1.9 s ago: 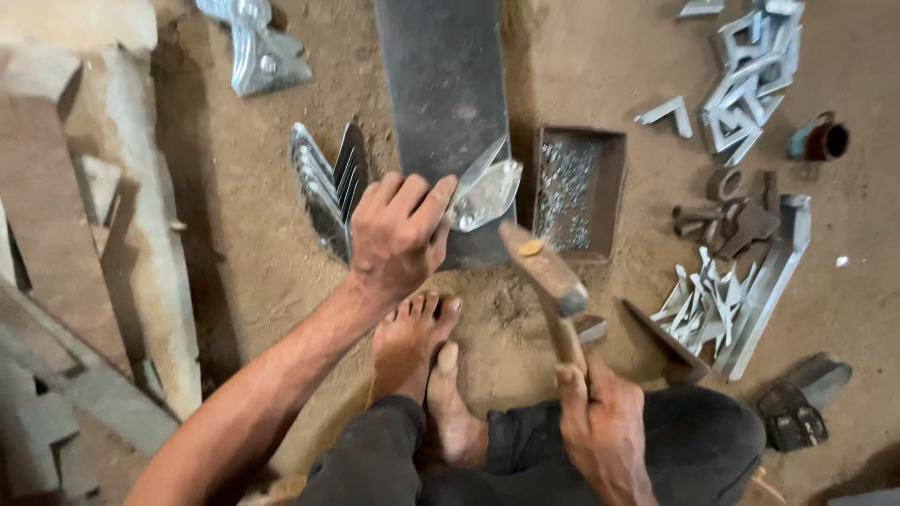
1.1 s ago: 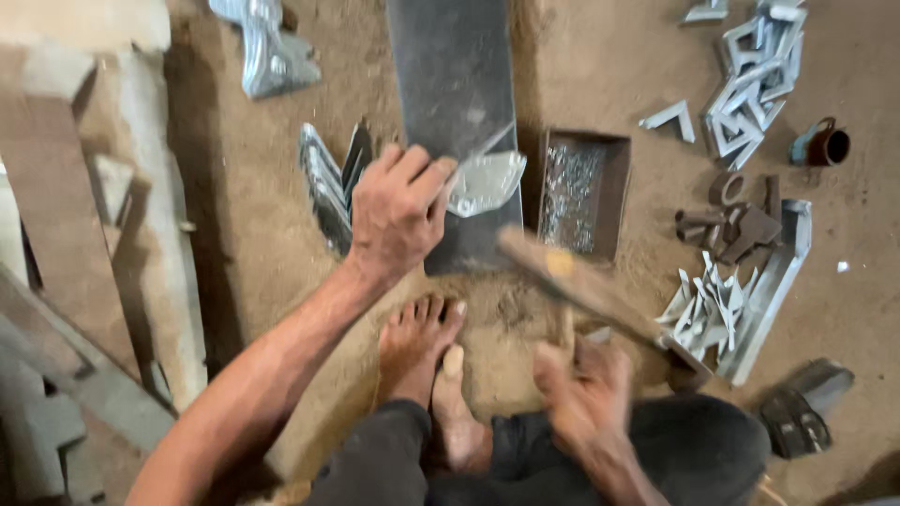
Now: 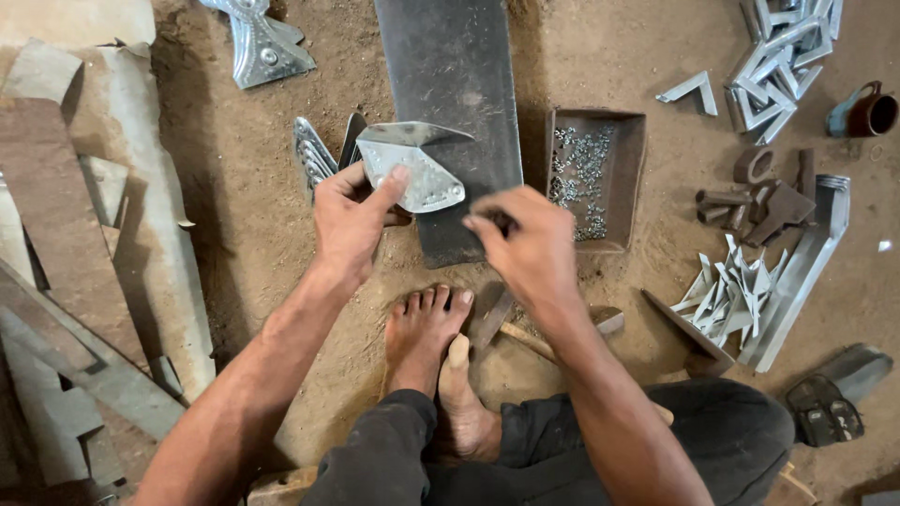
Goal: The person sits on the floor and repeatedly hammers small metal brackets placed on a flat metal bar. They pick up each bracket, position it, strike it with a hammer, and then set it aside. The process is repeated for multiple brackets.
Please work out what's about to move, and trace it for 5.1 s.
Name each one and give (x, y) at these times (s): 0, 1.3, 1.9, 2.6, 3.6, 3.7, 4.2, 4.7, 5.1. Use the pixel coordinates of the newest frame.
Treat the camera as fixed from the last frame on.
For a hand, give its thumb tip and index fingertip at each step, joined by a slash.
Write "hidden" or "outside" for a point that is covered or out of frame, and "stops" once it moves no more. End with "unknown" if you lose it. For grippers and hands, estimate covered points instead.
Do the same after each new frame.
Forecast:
wooden-handled hammer: (523, 337) (553, 289) (539, 273) (566, 339) (555, 322) (548, 296) (524, 262) (563, 307) (509, 250)
shiny metal corner bracket: (412, 166) (433, 178) (432, 173) (408, 182) (444, 190) (443, 187) (445, 184) (447, 184) (440, 181)
left hand: (404, 174)/(407, 172) (423, 183)/(414, 184) (422, 180)/(416, 178) (405, 192)/(394, 187) (428, 192)/(416, 195) (429, 193)/(415, 195) (427, 191)/(416, 195) (427, 189)/(415, 195) (425, 185)/(409, 185)
right hand: (489, 243)/(494, 232) (541, 320)/(557, 329) (542, 321)/(557, 320) (520, 276)/(520, 271) (557, 370)/(578, 366) (563, 363)/(576, 355) (552, 329)/(565, 327) (563, 334)/(580, 331) (536, 318)/(553, 323)

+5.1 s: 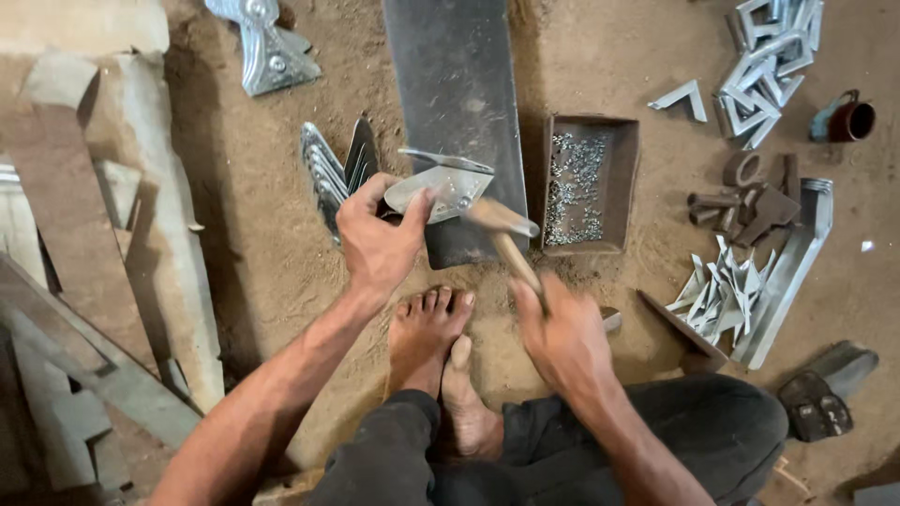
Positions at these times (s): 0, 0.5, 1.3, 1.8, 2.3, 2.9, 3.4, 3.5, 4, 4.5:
wooden-handled hammer: (512, 253) (540, 323) (540, 323) (540, 323) (551, 328) (546, 303) (539, 291) (557, 321) (515, 283) (563, 290)
shiny metal corner bracket: (442, 187) (339, 297) (307, 297) stops
shiny metal corner bracket: hidden hidden (311, 210) (463, 128) (480, 181) (483, 188) (485, 187) (482, 192) (484, 190) (477, 186)
left hand: (428, 191)/(413, 191) (415, 267)/(405, 235) (327, 253)/(295, 183) (431, 161)/(430, 98) (453, 193)/(445, 167) (449, 209)/(457, 171) (445, 207)/(456, 168) (445, 205)/(456, 167) (445, 203)/(453, 170) (444, 189)/(450, 161)
right hand: (537, 321)/(553, 325) (595, 354)/(591, 341) (518, 297)/(511, 286) (522, 294)/(535, 265) (558, 379)/(569, 365) (552, 347)/(560, 345) (545, 344)/(557, 349) (546, 347)/(556, 347) (541, 343)/(555, 349) (552, 334)/(573, 332)

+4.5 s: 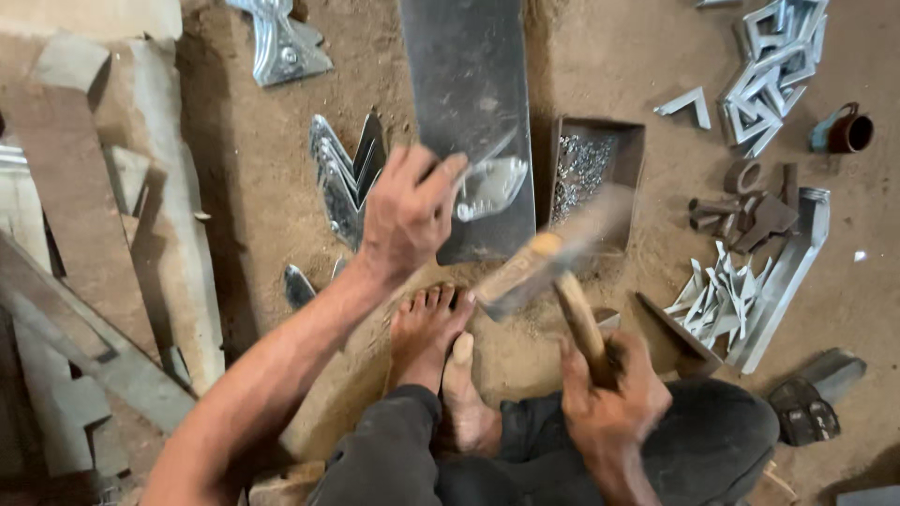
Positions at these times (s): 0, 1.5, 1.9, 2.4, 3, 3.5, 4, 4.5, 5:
wooden-handled hammer: (568, 288) (577, 319) (533, 337) (546, 303) (559, 301) (521, 289) (540, 341) stops
shiny metal corner bracket: (487, 183) (428, 193) (425, 172) (435, 190) (430, 191) (433, 184) (439, 159) (452, 161) (458, 187)
left hand: (453, 185)/(461, 158) (392, 193)/(385, 203) (408, 179)/(409, 174) (418, 189)/(418, 183) (420, 187)/(421, 182) (421, 184)/(419, 172) (437, 186)/(406, 144) (436, 170)/(417, 165) (433, 197)/(428, 205)
right hand: (555, 331)/(575, 330) (481, 254)/(485, 220) (532, 371)/(544, 364) (552, 354)/(565, 351) (563, 339)/(586, 339) (537, 341)/(556, 343) (575, 329)/(577, 327) (491, 237)/(492, 226) (541, 371)/(563, 373)

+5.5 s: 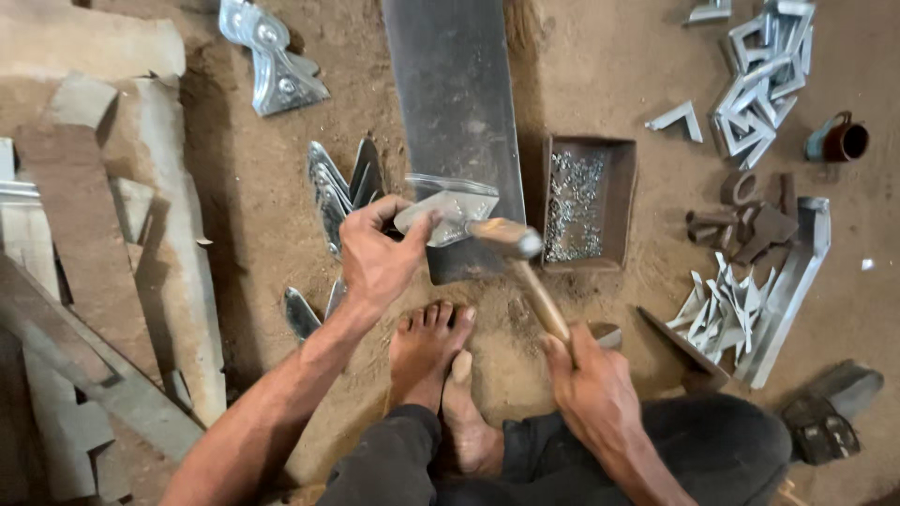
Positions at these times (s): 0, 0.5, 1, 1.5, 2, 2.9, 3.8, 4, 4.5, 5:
wooden-handled hammer: (529, 278) (579, 322) (538, 309) (540, 367) (540, 367) (540, 367) (540, 367) (540, 367) (544, 364) (541, 298)
shiny metal corner bracket: (450, 208) (437, 208) (443, 203) (346, 340) (305, 328) stops
shiny metal corner bracket: hidden hidden hidden hidden (352, 230) (323, 236) (333, 267) (238, 230) (477, 181) (490, 198)
left hand: (434, 213)/(419, 222) (428, 207)/(415, 220) (427, 205)/(415, 203) (356, 306)/(329, 295) (355, 277)/(336, 210) (326, 291)/(298, 209) (319, 306)/(289, 243) (231, 252)/(211, 204) (456, 188)/(447, 166) (462, 211)/(461, 181)
right hand: (563, 366)/(571, 364) (576, 355)/(592, 345) (560, 364)/(574, 362) (600, 375)/(596, 365) (551, 346)/(552, 338) (472, 313)/(481, 290) (365, 283)/(361, 229) (406, 276)/(417, 268) (542, 397)/(552, 377) (562, 370)/(573, 370)

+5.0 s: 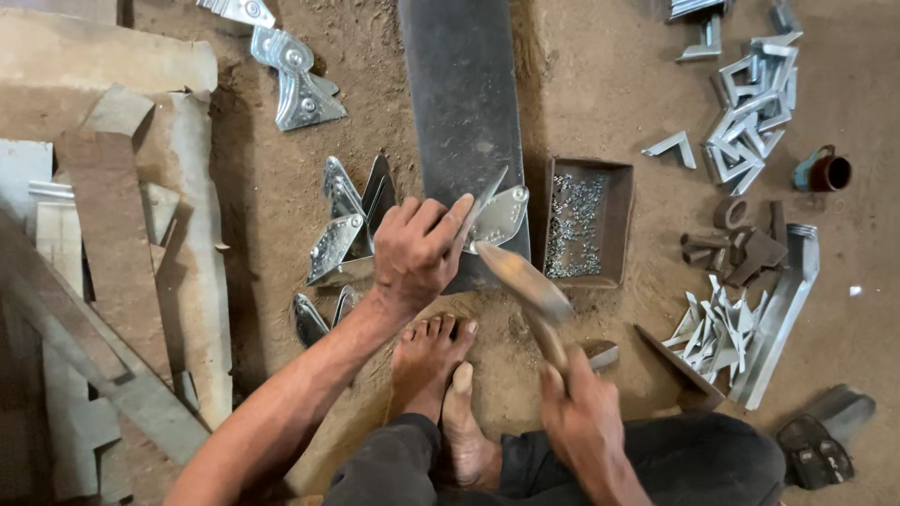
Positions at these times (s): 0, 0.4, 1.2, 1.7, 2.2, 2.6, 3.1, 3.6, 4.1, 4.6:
wooden-handled hammer: (539, 312) (533, 292) (546, 387) (528, 374) (535, 381) (559, 318) (555, 315) (581, 348) (563, 379) (536, 359)
shiny metal corner bracket: (494, 214) (491, 212) (468, 204) (429, 204) (445, 220) (448, 220) (446, 219) (446, 217) (449, 196) (460, 215)
left hand: (467, 225)/(467, 196) (458, 234)/(466, 194) (462, 210)/(397, 172) (419, 209)/(421, 211) (433, 222)/(434, 223) (435, 220)/(430, 229) (435, 219)/(428, 230) (435, 219)/(430, 220) (438, 223)/(413, 178) (431, 225)/(428, 228)
right hand: (558, 382)/(569, 383) (552, 366)/(566, 366) (586, 378)/(580, 368) (496, 283)/(508, 276) (541, 398)/(562, 398) (565, 379)/(577, 376) (564, 373)/(576, 366) (553, 365)/(569, 383) (579, 387)/(588, 388) (534, 322)/(535, 320)

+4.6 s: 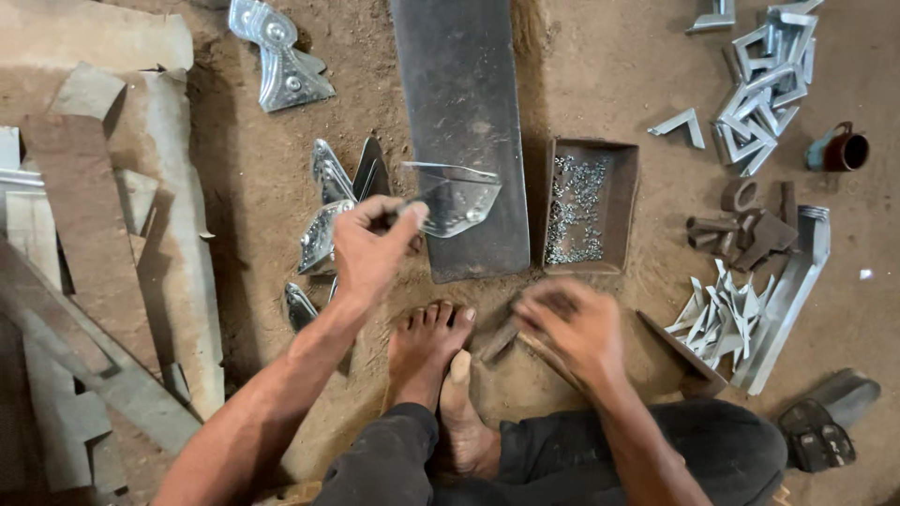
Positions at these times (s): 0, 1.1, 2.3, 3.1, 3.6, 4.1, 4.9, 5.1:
wooden-handled hammer: (532, 346) (526, 286) (528, 273) (543, 365) stops
shiny metal corner bracket: (453, 198) (449, 214) (449, 202) (343, 341) stops
shiny metal corner bracket: (322, 236) (322, 236) (322, 236) (322, 236) (351, 218) (452, 177) (478, 188) (476, 178)
left hand: (422, 208)/(420, 212) (434, 223)/(421, 230) (429, 210)/(415, 219) (464, 316)/(458, 302) (345, 243)/(357, 220) (418, 178)/(396, 119) (450, 197)/(444, 176) (449, 188)/(446, 167)
right hand: (530, 308)/(531, 306) (559, 363)/(568, 357) (547, 344)/(558, 340) (565, 240)/(567, 230) (595, 245)/(595, 241) (526, 250)/(524, 248) (521, 315)/(531, 298) (484, 270)/(492, 253)

